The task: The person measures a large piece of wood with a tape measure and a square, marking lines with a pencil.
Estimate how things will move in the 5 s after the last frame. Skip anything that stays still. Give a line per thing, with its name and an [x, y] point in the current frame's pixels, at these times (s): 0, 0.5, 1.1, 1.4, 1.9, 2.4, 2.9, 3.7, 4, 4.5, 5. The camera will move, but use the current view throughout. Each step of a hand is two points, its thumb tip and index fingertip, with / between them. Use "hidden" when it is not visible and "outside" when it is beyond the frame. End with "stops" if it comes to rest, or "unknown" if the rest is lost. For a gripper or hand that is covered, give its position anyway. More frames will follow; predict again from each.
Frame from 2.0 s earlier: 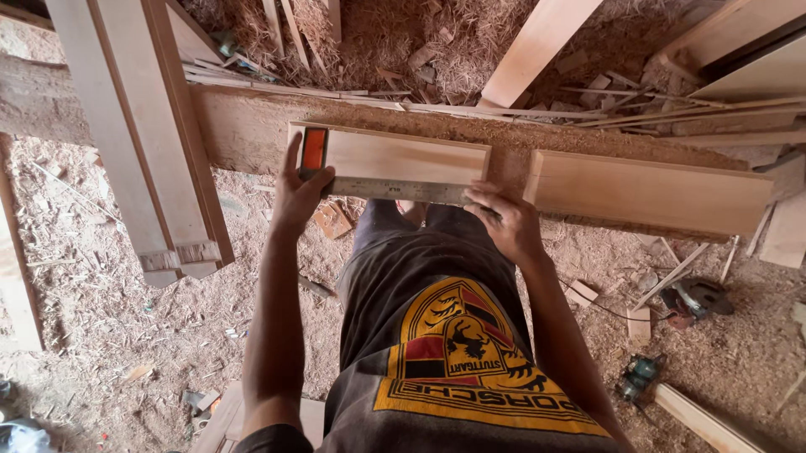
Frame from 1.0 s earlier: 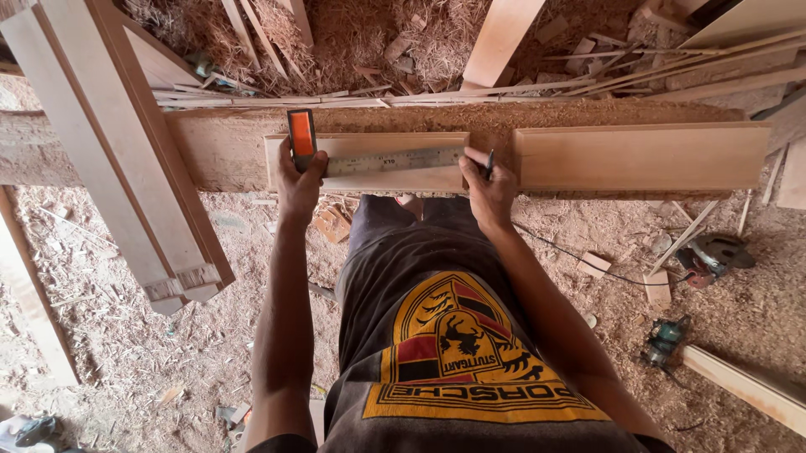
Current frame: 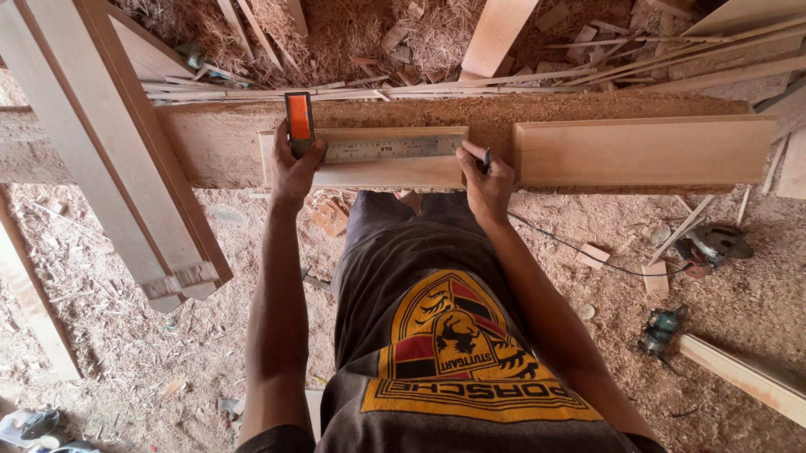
dark pencil: [486, 160] [483, 162] [482, 162] [483, 163] [487, 165] [490, 155] [498, 140] [481, 157] stops
right hand: [460, 149]/[463, 139] [460, 150]/[463, 142] [461, 154]/[463, 145] [462, 155]/[465, 146] [465, 157]/[467, 147] [473, 152]/[475, 143] [482, 140]/[482, 141] [465, 149]/[471, 148] stops

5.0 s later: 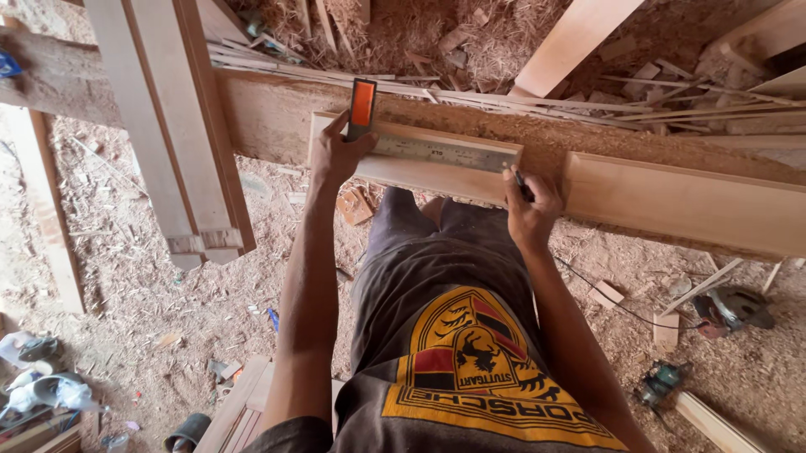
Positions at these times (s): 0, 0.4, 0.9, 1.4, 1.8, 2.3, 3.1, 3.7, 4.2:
try square with orange handle: [428, 152] [422, 149] [419, 149] [411, 138] [391, 116] [411, 131] [426, 128] [415, 137] [410, 140]
dark pencil: [523, 186] [517, 183] [514, 181] [425, 113] [463, 135] [489, 151] [517, 145] [518, 155] [503, 173]
left hand: [372, 137]/[347, 107] [369, 137]/[349, 106] [367, 136]/[342, 107] [365, 133]/[342, 101] [368, 122]/[345, 93] [371, 113]/[348, 86] [369, 111]/[350, 84] [365, 125]/[340, 95] [358, 127]/[332, 99]
right hand: [508, 174]/[513, 172] [503, 172]/[507, 172] [499, 172]/[504, 176] [421, 123]/[410, 76] [334, 169]/[301, 130] [488, 159]/[487, 136] [503, 145]/[510, 137] [499, 158]/[503, 152] [491, 165]/[497, 158]

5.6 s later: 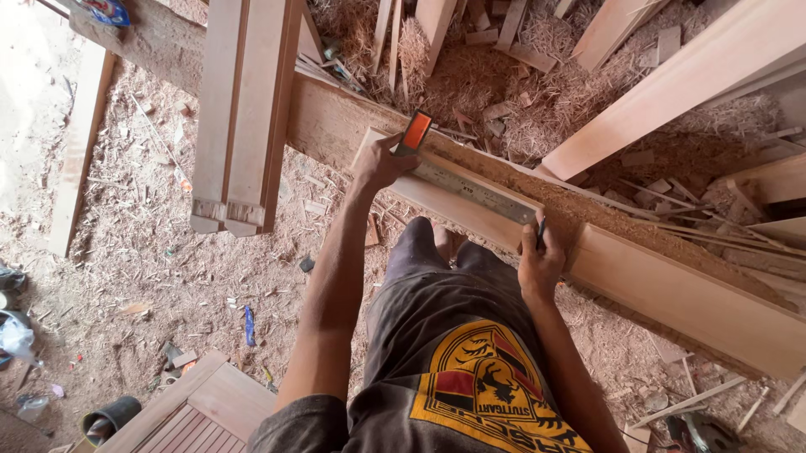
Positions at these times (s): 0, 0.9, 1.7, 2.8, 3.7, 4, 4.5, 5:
try square with orange handle: [460, 186] [459, 187] [461, 186] [460, 190] [432, 171] stops
dark pencil: [540, 233] [539, 240] [554, 237] [538, 198] [459, 166] stops
right hand: [527, 228]/[540, 209] [527, 228]/[533, 223] [542, 227]/[547, 223] [523, 194]/[511, 190] [432, 157]/[433, 156] stops

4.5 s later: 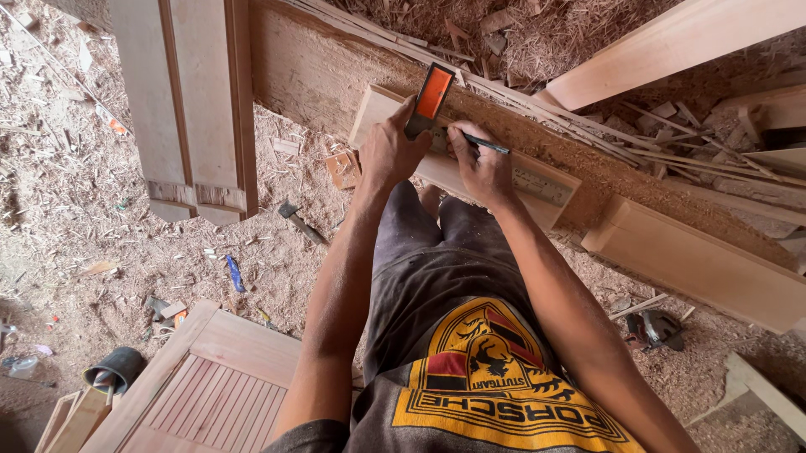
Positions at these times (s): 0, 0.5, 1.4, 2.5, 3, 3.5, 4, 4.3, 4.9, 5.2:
try square with orange handle: [440, 140] [440, 139] [442, 142] [403, 201] [389, 164] [391, 167] stops
dark pencil: [485, 142] [484, 142] [490, 138] [536, 290] [488, 247] [472, 237] stops
left hand: [428, 135]/[413, 91] [428, 134]/[412, 91] [426, 134]/[409, 89] [339, 180]/[347, 178] [319, 130]/[327, 125] [331, 123]/[336, 114] [338, 128]/[336, 118] [338, 128]/[334, 119] [339, 132]/[337, 119] [342, 140]/[339, 121]
right hand: [452, 132]/[451, 129] [452, 131]/[450, 127] [457, 121]/[449, 120] [529, 269]/[533, 263] [478, 229]/[484, 221] [462, 217]/[468, 211] [463, 219]/[466, 212] stops

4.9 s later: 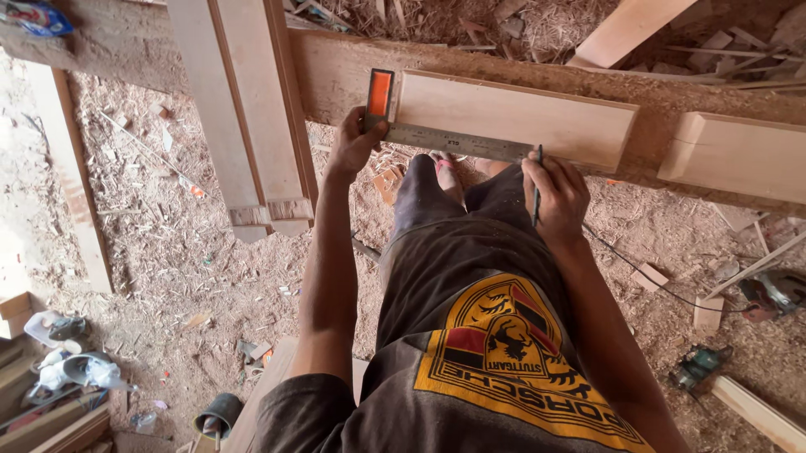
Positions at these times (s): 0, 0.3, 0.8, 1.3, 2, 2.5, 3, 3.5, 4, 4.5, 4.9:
dark pencil: [538, 185] [543, 186] [545, 187] [543, 186] [542, 187] [539, 187] [537, 186] [533, 184] [533, 183] [549, 176] [568, 156]
left hand: [386, 123]/[381, 114] [389, 129]/[383, 115] [391, 131]/[384, 118] [389, 130]/[381, 116] [386, 129]/[378, 116] [387, 128]/[376, 116] [384, 126]/[373, 116] [381, 126]/[368, 116] stops
right hand: [526, 166]/[527, 159] [530, 166]/[532, 160] [529, 166]/[532, 159] [525, 167]/[529, 160] [521, 166]/[526, 159] [520, 168]/[524, 160] [517, 167]/[522, 159] [516, 165]/[518, 158] [514, 163]/[518, 156] [537, 157]/[537, 143] [532, 148]/[533, 148]

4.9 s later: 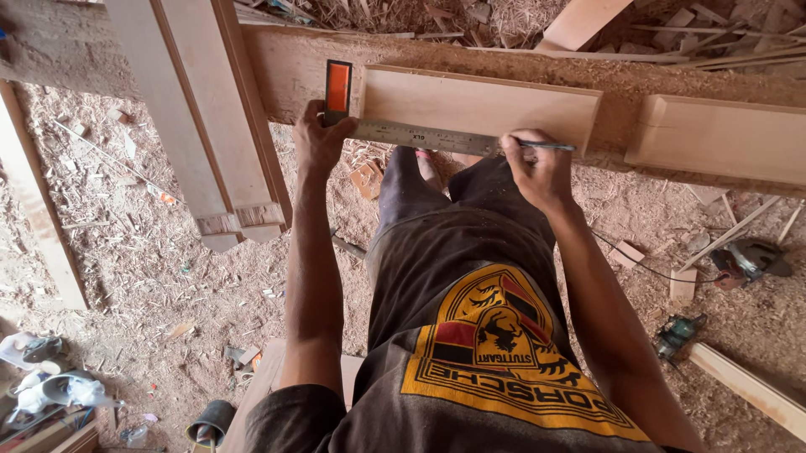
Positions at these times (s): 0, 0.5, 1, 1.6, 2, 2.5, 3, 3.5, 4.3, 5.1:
try square with orange handle: [407, 135] [407, 136] [405, 135] [398, 132] [438, 102] [473, 106] [483, 110] stops
dark pencil: [544, 145] [537, 143] [532, 141] [589, 155] [601, 153] [608, 157] [603, 163] [598, 163] stops
left hand: [351, 121]/[335, 110] [349, 123]/[333, 111] [347, 122]/[331, 112] [342, 123]/[330, 110] [381, 99]/[365, 86] [417, 103]/[393, 95] [427, 103]/[398, 93] [422, 98]/[395, 88] [411, 96]/[387, 73] [414, 98]/[394, 78]
right hand: [508, 138]/[509, 138] [502, 138]/[504, 138] [498, 143]/[500, 144] [572, 126]/[564, 118] [583, 119]/[596, 108] [587, 125]/[602, 114] [582, 129]/[598, 118] [580, 125]/[594, 118] [574, 124]/[584, 117] [582, 125]/[593, 120]

